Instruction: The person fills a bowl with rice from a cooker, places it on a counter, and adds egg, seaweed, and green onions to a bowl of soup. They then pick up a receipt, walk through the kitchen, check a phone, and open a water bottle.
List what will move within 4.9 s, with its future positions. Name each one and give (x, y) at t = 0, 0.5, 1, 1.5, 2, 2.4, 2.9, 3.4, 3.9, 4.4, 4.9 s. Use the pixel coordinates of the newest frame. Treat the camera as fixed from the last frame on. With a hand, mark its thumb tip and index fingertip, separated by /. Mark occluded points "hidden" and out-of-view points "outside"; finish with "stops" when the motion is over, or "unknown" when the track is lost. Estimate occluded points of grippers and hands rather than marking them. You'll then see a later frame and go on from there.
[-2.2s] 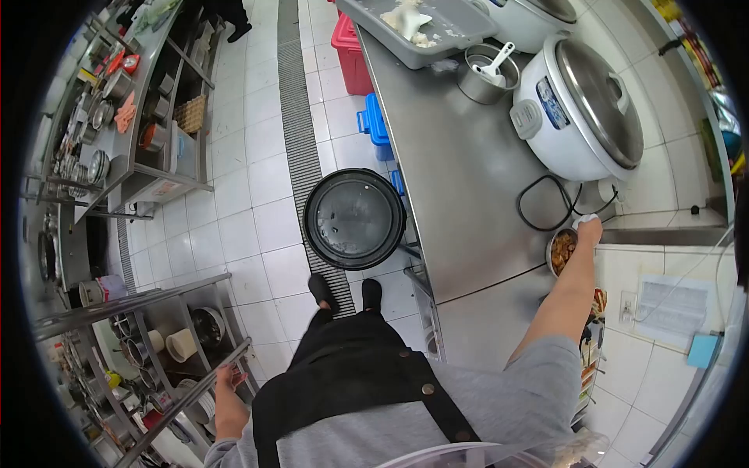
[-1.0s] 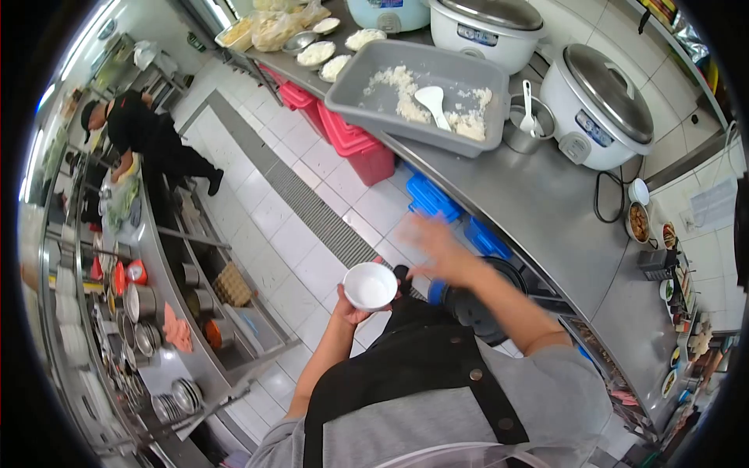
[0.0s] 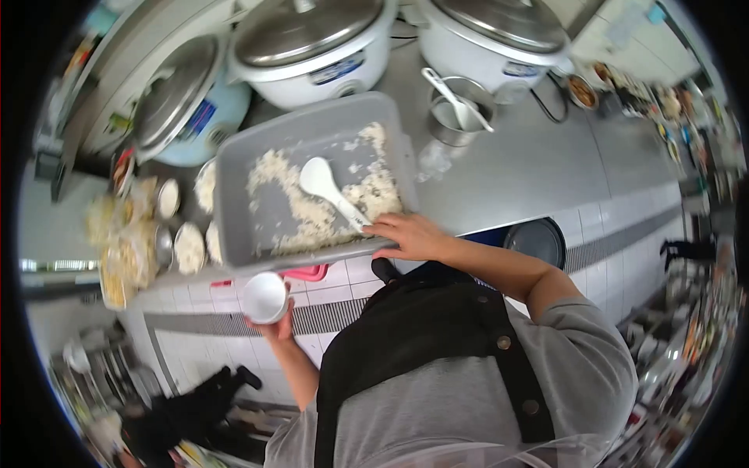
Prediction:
small white rice bowl: (264, 297) (230, 257) (331, 187) (380, 184) (406, 134) (352, 144) (433, 102) (483, 53) (482, 51) (472, 49) (469, 51)
white plastic rice paddle: (475, 115) (462, 90) outside outside outside outside outside outside (485, 14) (505, 7) (502, 13)
steel rice cooker lid: (501, 20) (501, 20) (495, 3) (490, 4) outside (334, 1) outside stops
left hand: (240, 321)/(255, 277) (200, 280)/(232, 210) (292, 202)/(327, 137) (365, 193)/(367, 147) (376, 136)/(398, 103) (311, 154)/(351, 110) (433, 112)/(427, 89) (498, 69)/(477, 39) (498, 66)/(475, 38) (485, 61)/(464, 36) (484, 59)/(464, 37)
right hand: (377, 249)/(377, 228) (480, 106)/(479, 98) outside outside outside outside outside outside (500, 6)/(495, 6) (511, 2)/(511, 1) (488, 12)/(485, 11)

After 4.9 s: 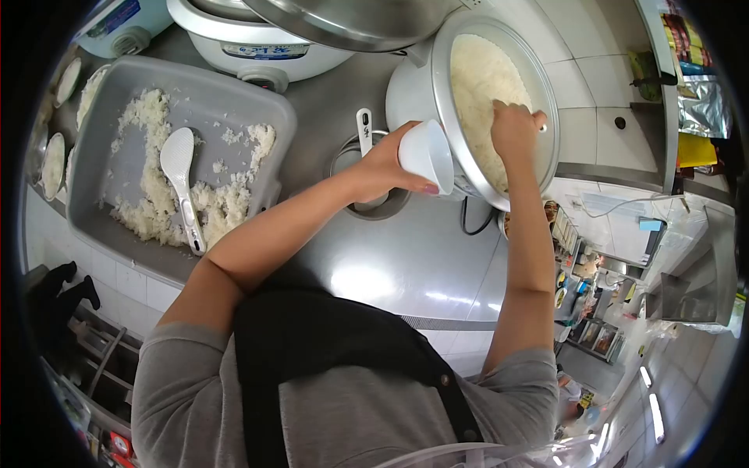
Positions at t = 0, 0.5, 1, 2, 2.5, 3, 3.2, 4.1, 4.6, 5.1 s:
small white rice bowl: (426, 157) (425, 153) (470, 102) (522, 73) (516, 88) (523, 83) (506, 84) (427, 140) (425, 126) (504, 90)
white plastic rice paddle: (514, 118) (500, 130) (527, 151) (587, 101) (527, 97) (541, 96) (524, 87) (494, 97) (479, 126) (543, 91)
left hand: (432, 186)/(440, 132) (434, 183)/(438, 128) (473, 142)/(479, 62) (523, 109)/(528, 55) (514, 120)/(525, 64) (509, 116)/(544, 53) (500, 111)/(530, 33) (432, 182)/(420, 67) (438, 169)/(415, 60) (504, 123)/(506, 51)
right hand: (501, 111)/(499, 106) (496, 127)/(498, 134) (526, 141)/(523, 145) (601, 138)/(597, 105) (544, 149)/(547, 116) (529, 132)/(542, 107) (533, 145)/(544, 113) (514, 113)/(510, 103) (494, 138)/(491, 132) (549, 135)/(553, 111)

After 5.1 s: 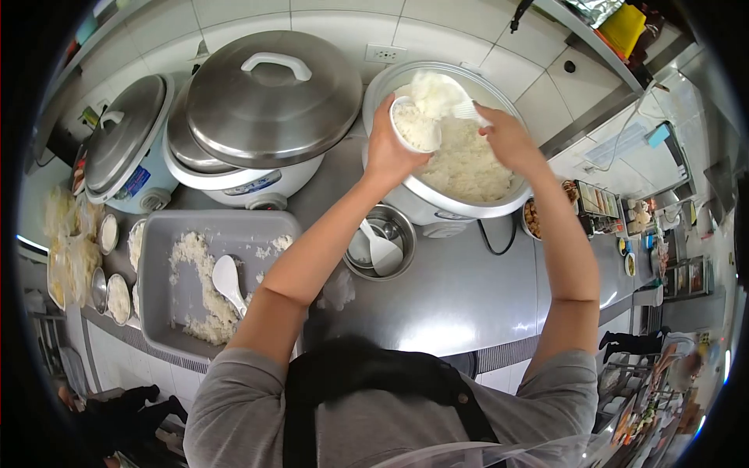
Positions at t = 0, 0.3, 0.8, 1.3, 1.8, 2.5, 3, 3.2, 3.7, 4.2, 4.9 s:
small white rice bowl: (415, 125) (421, 108) (425, 119) (417, 126) (412, 138) (395, 143) (385, 145) (371, 151) (274, 251) (247, 306) (231, 323)
white plastic rice paddle: (454, 101) (438, 106) (463, 90) (441, 106) (430, 124) (439, 156) (421, 158) (400, 159) (307, 248) (388, 236) (381, 250)
steel rice cooker lid: (274, 98) (274, 98) (274, 98) (274, 98) (274, 98) (274, 98) (274, 98) (274, 98) (274, 98) (274, 98) (259, 95)
left hand: (433, 149)/(396, 96) (442, 129)/(400, 80) (434, 148)/(420, 81) (426, 151)/(407, 91) (428, 168)/(405, 107) (419, 168)/(379, 111) (411, 166)/(359, 122) (400, 173)/(346, 128) (300, 266)/(251, 227) (271, 320)/(220, 292) (256, 332)/(205, 311)
right hand: (481, 132)/(475, 109) (450, 165)/(453, 128) (494, 118)/(483, 103) (470, 152)/(460, 123) (469, 161)/(462, 134) (447, 184)/(446, 168) (410, 196)/(419, 172) (399, 203)/(417, 164) (354, 267)/(329, 247) (404, 237)/(408, 238) (257, 53)/(249, 40)

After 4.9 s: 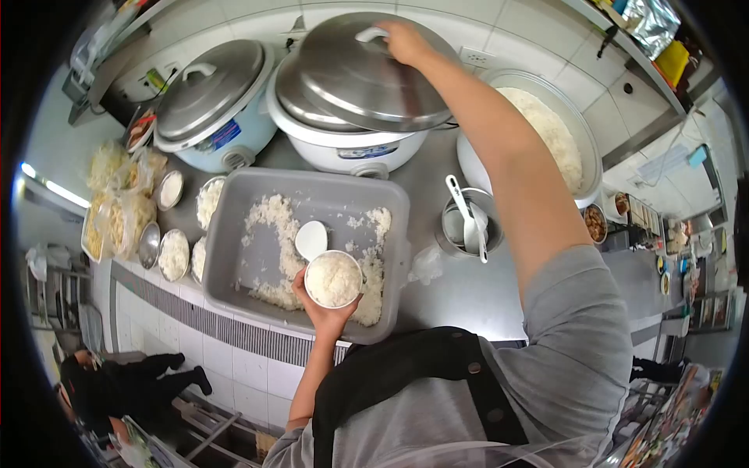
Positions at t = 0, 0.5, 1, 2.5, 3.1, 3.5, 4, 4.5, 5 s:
small white rice bowl: (334, 280) (310, 265) (319, 265) (597, 381) (638, 332) (643, 303) (648, 293) (657, 282) (657, 282)
steel rice cooker lid: (377, 73) (535, 108) (543, 130) (578, 142) stops
left hand: (360, 291)/(305, 265) (339, 274)/(288, 252) (349, 275)/(296, 250) (595, 407)/(609, 385) (642, 351)/(646, 335) (649, 320)/(648, 304) (653, 304)/(655, 287) (662, 291)/(665, 273) (668, 282)/(670, 270)
right hand: (388, 33)/(379, 20) (564, 78)/(561, 69) (566, 109)/(560, 95) (427, 460)/(428, 458) (502, 467)/outside (531, 444)/(528, 444) (608, 396)/(607, 396) (668, 307)/(670, 304) (667, 268)/(663, 267)

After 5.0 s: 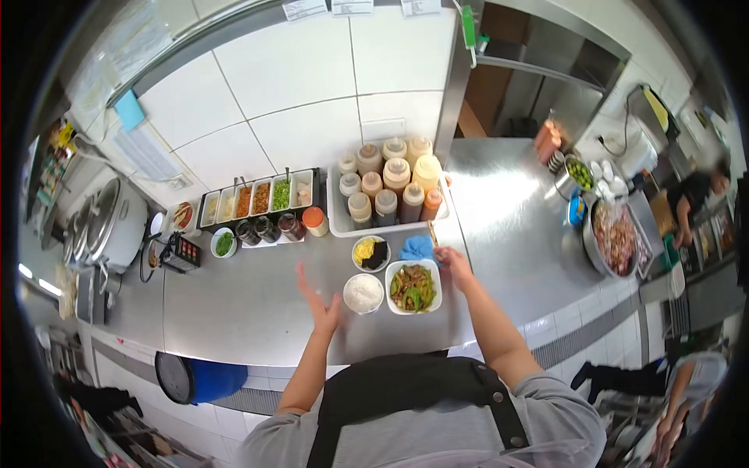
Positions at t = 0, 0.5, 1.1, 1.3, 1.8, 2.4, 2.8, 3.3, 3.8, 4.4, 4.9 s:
white paper receipt: (421, 7) (421, 7) (421, 7) (421, 7) (421, 7) (421, 7) (421, 7) (421, 7) (445, 12) (601, 185) (618, 176)
left hand: (341, 293)/(302, 268) (443, 280)/(418, 248) (437, 255)/(438, 232) (416, 256)/(413, 237) (464, 303)/(467, 287) (469, 271)/(468, 260) (484, 256)/(485, 247) (424, 34)/(402, 22) (448, 27)/(437, 25) (589, 204)/(580, 184) (539, 286)/(527, 275)
right hand: (444, 248)/(435, 248) (449, 259)/(441, 257) (460, 282)/(455, 275) (462, 285)/(455, 280) (465, 282)/(458, 274) (496, 299)/(493, 296) (503, 301)/(500, 298) (501, 298)/(500, 294) (516, 319)/(516, 312) (598, 200)/(603, 180) (619, 181)/(617, 173)

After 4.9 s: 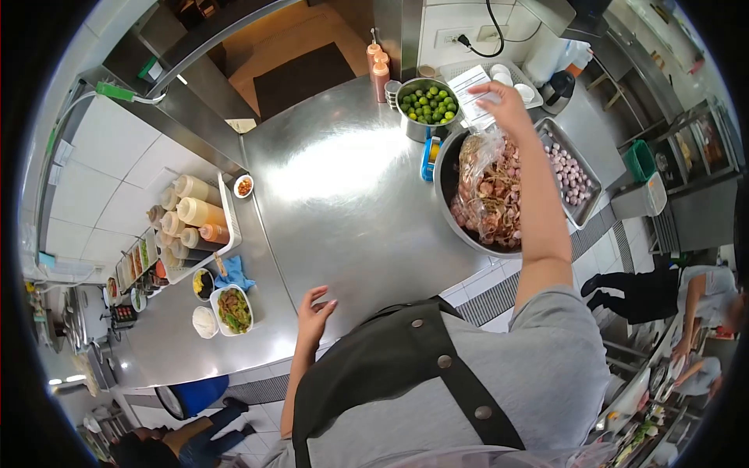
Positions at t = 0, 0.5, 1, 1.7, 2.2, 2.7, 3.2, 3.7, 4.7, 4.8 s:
white paper receipt: (474, 96) (477, 112) (520, 136) hidden hidden hidden hidden hidden hidden hidden
small metal tongs: hidden hidden hidden hidden hidden hidden hidden (125, 313) (159, 331) (166, 314)
left hand: (337, 300)/(327, 285) (347, 289)/(336, 275) (381, 280)/(378, 259) (316, 295)/(313, 277) (291, 352)/(293, 349) (225, 327)/(230, 325) (213, 347)/(220, 345) (124, 306)/(124, 305) (158, 336)/(160, 334) (166, 338)/(166, 333)
right hand: (475, 104)/(468, 92) (482, 116)/(473, 106) (434, 290)/(439, 287) (426, 402)/(429, 408) (401, 341)/(403, 342) (416, 383)/(418, 386) (385, 331)/(391, 335) (207, 370)/(218, 371) (154, 327)/(159, 317) (165, 324)/(170, 314)

